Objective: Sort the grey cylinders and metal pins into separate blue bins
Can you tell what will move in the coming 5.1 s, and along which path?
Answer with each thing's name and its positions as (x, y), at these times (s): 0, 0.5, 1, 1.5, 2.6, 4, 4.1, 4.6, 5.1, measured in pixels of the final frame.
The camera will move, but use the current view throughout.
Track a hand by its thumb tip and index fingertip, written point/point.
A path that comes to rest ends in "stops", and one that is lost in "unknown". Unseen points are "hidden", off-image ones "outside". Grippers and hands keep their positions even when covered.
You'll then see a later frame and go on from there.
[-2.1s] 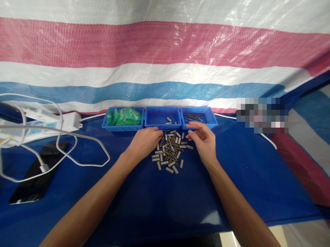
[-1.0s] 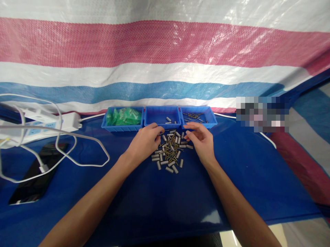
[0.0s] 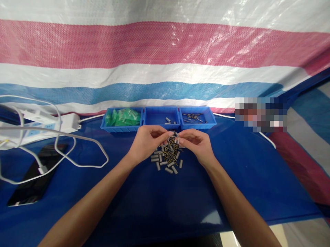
metal pin: (174, 135) (174, 136) (175, 137) (190, 121) hidden hidden hidden hidden hidden
left hand: (174, 134)/(170, 140) (175, 135)/(170, 140) (175, 139)/(172, 137) (161, 138)/(165, 137) (156, 135)/(161, 133) (172, 135)/(169, 131) (169, 136)/(170, 133) (151, 142)/(159, 143) (150, 141)/(158, 144)
right hand: (178, 140)/(180, 136) (177, 140)/(179, 138) (179, 140)/(180, 137) (192, 127)/(194, 123) (188, 131)/(187, 128) (177, 138)/(178, 136) (179, 136)/(180, 134) (190, 129)/(192, 122) (188, 130)/(192, 122)

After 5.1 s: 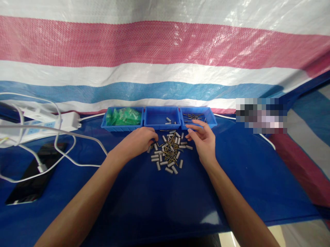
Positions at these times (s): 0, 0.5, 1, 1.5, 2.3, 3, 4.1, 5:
metal pin: hidden hidden (169, 133) (172, 129) (174, 136) (177, 134) hidden hidden
left hand: (151, 140)/(158, 143) (153, 138)/(153, 143) (165, 136)/(166, 135) (168, 132)/(169, 131) (169, 137)/(170, 134) (172, 138)/(174, 134) (155, 137)/(166, 133) (172, 134)/(172, 128)
right hand: (189, 130)/(193, 122) (189, 130)/(192, 123) (187, 130)/(188, 126) (185, 132)/(185, 128) (178, 139)/(178, 136) (182, 135)/(184, 133) (189, 129)/(190, 126) (177, 141)/(179, 138)

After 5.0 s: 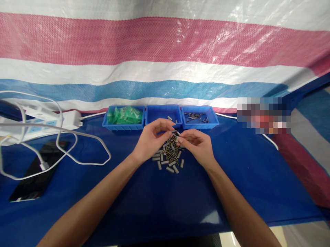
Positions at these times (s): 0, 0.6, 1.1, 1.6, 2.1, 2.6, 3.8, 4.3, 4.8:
metal pin: (175, 134) (178, 133) (177, 134) (185, 128) hidden hidden hidden hidden hidden
left hand: (174, 134)/(174, 127) (174, 137)/(177, 136) (175, 137)/(175, 132) (173, 136)/(176, 132) (175, 143)/(179, 134) (160, 137)/(165, 135) (168, 133)/(175, 131) (172, 129)/(173, 125) (178, 134)/(172, 128)
right hand: (178, 140)/(180, 138) (182, 136)/(182, 134) (182, 136)/(182, 135) (190, 129)/(191, 127) (197, 126)/(196, 124) (195, 127)/(194, 125) (191, 130)/(189, 127) (185, 134)/(183, 131) (179, 139)/(180, 134)

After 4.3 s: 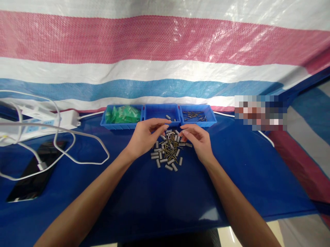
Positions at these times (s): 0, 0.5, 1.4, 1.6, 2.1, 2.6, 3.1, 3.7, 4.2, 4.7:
metal pin: (172, 125) (175, 132) hidden hidden hidden hidden hidden hidden hidden hidden
left hand: (170, 127)/(171, 123) (176, 132)/(170, 127) (169, 138)/(176, 136) (164, 136)/(172, 137) (165, 134)/(169, 134) (170, 132)/(171, 125) (172, 132)/(172, 128) (169, 132)/(172, 132) (158, 136)/(166, 135) (154, 134)/(159, 135)
right hand: (183, 132)/(181, 129) (177, 137)/(177, 132) (195, 123)/(195, 120) (195, 123)/(195, 120) (193, 125)/(192, 122) (178, 135)/(179, 127) (178, 137)/(178, 132) (180, 134)/(180, 131) (190, 127)/(192, 118) (187, 129)/(187, 124)

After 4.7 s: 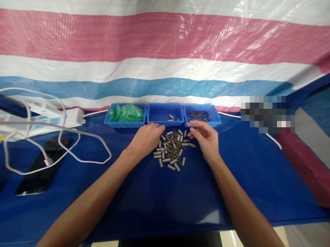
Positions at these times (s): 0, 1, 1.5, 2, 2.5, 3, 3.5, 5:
grey cylinder: hidden (172, 126) (155, 112) stops
grey cylinder: hidden hidden hidden hidden hidden (165, 132) (174, 134) (164, 111)
left hand: (157, 133)/(162, 134) (175, 129)/(174, 126) (166, 121)/(168, 114) (162, 141)/(171, 144) (162, 139)/(167, 139) (164, 133)/(168, 134) (178, 130)/(175, 129) (168, 129)/(170, 127)
right hand: (190, 128)/(190, 124) (182, 134)/(180, 133) (184, 132)/(182, 132) (187, 131)/(184, 131) (184, 132)/(182, 132) (187, 131)/(184, 130) (182, 137)/(182, 132) (184, 134)/(183, 132)

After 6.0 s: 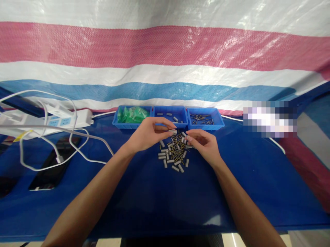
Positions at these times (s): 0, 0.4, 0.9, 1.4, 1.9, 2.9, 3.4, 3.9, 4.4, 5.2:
grey cylinder: (173, 131) (179, 136) (175, 126) (171, 115) stops
grey cylinder: (162, 143) (162, 143) (162, 143) (162, 143) (164, 142) (175, 132) (177, 135) (175, 126) (170, 122) (164, 118)
left hand: (175, 134)/(175, 130) (184, 138)/(180, 135) (177, 127)/(174, 125) (166, 139)/(171, 140) (162, 143)/(168, 144) (177, 131)/(176, 132) (179, 136)/(179, 135) (176, 130)/(174, 128) (173, 128)/(176, 124) (160, 142)/(165, 144)

